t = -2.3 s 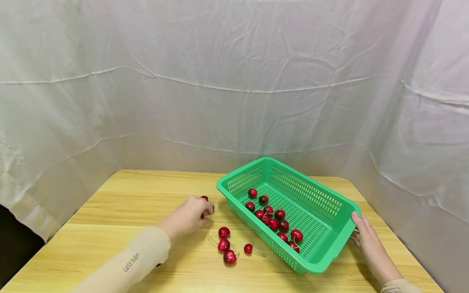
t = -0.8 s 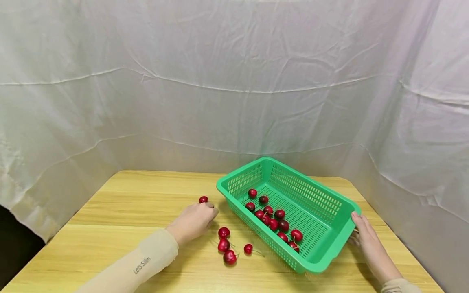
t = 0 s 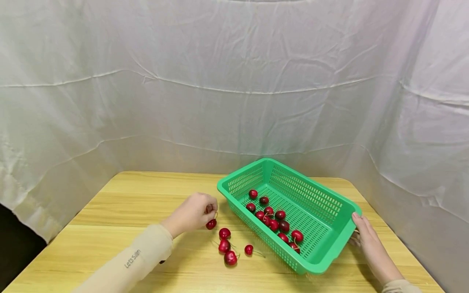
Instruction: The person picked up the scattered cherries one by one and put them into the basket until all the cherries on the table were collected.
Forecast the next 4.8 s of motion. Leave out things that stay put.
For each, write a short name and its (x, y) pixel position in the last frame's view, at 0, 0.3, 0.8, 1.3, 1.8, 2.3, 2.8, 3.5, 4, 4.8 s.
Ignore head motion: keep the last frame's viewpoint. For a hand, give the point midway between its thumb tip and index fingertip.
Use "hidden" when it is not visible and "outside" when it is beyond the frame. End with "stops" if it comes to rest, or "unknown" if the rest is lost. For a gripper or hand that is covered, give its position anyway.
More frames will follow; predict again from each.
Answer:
red cherry: (211, 224) (214, 213) (230, 198) (250, 197) (256, 202) (259, 209) stops
left hand: (215, 214) (218, 204) (231, 188) (252, 187) (260, 193) (258, 194) (256, 199) (247, 222) (240, 243) (238, 251)

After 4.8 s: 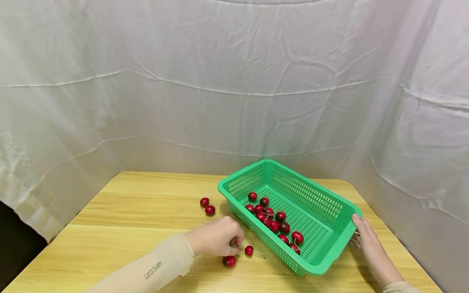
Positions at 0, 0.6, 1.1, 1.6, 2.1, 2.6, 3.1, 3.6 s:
red cherry: hidden hidden hidden hidden (237, 233) (240, 231) (255, 215) hidden
left hand: (238, 251) (235, 250) (237, 250) (235, 240) (238, 231) (241, 226) (258, 209) unknown

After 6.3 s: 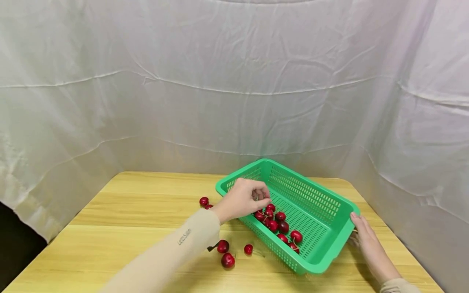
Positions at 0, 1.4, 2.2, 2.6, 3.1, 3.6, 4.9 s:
small red cherry: (248, 249) hidden hidden hidden hidden hidden (271, 191)
left hand: (271, 202) (258, 255) (256, 258) (255, 254) (255, 252) (253, 245) (265, 189)

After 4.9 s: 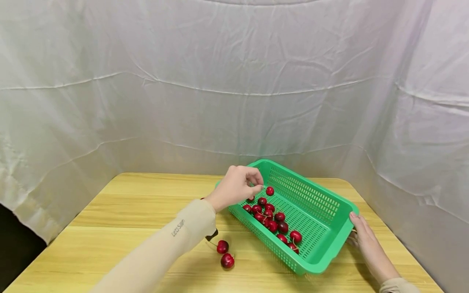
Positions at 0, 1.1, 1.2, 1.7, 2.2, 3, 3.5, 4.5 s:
small red cherry: (270, 191) (257, 199) (252, 204) stops
left hand: (264, 189) (258, 194) (259, 193) (260, 193) (258, 202) (219, 229) (206, 239) (207, 242)

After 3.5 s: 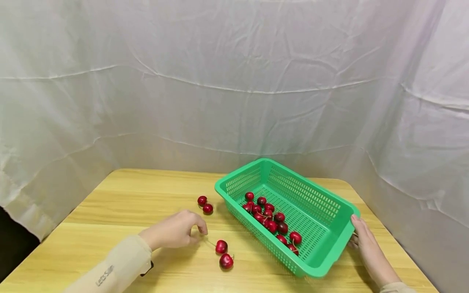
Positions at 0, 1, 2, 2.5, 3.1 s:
dark red cherry: (221, 247) (222, 247) (210, 224) (223, 205) hidden
left hand: (204, 239) (205, 242) (211, 217) (223, 198) unknown

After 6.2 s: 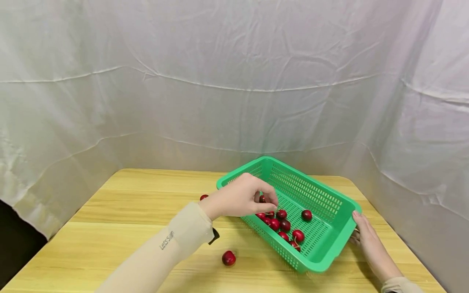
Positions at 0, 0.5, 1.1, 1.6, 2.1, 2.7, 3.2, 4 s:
large red cherry: (229, 258) (229, 258) (229, 258) hidden hidden hidden (229, 252) (234, 238)
left hand: (277, 211) (257, 229) (241, 254) (243, 258) (237, 256) (235, 254) (230, 246) (232, 242)

